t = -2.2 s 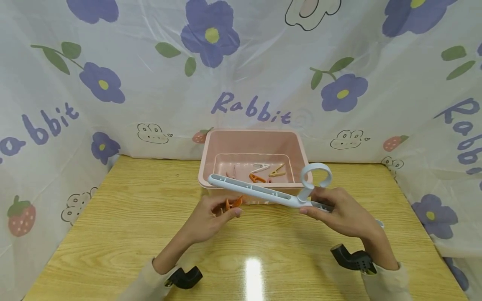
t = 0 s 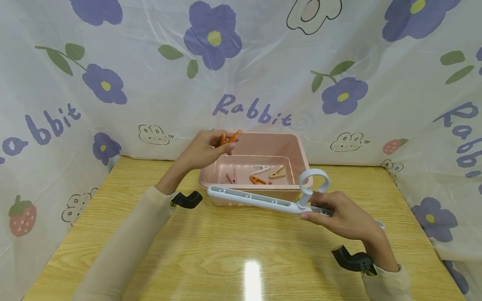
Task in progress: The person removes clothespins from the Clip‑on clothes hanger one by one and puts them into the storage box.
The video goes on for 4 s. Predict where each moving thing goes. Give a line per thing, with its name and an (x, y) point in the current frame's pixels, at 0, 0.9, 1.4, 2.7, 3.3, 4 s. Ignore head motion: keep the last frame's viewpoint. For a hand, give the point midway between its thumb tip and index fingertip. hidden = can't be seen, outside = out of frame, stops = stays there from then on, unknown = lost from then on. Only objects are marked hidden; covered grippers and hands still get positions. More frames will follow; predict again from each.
light blue clip-on clothes hanger: (297, 207) (297, 208) (297, 208) (282, 223) (267, 237) (260, 248)
orange clothespin: (231, 138) (247, 177) stops
left hand: (228, 147) (230, 146) (233, 163) (229, 220) (218, 235) (214, 248)
right hand: (295, 212) (293, 213) (293, 212) (289, 226) (294, 239) (289, 249)

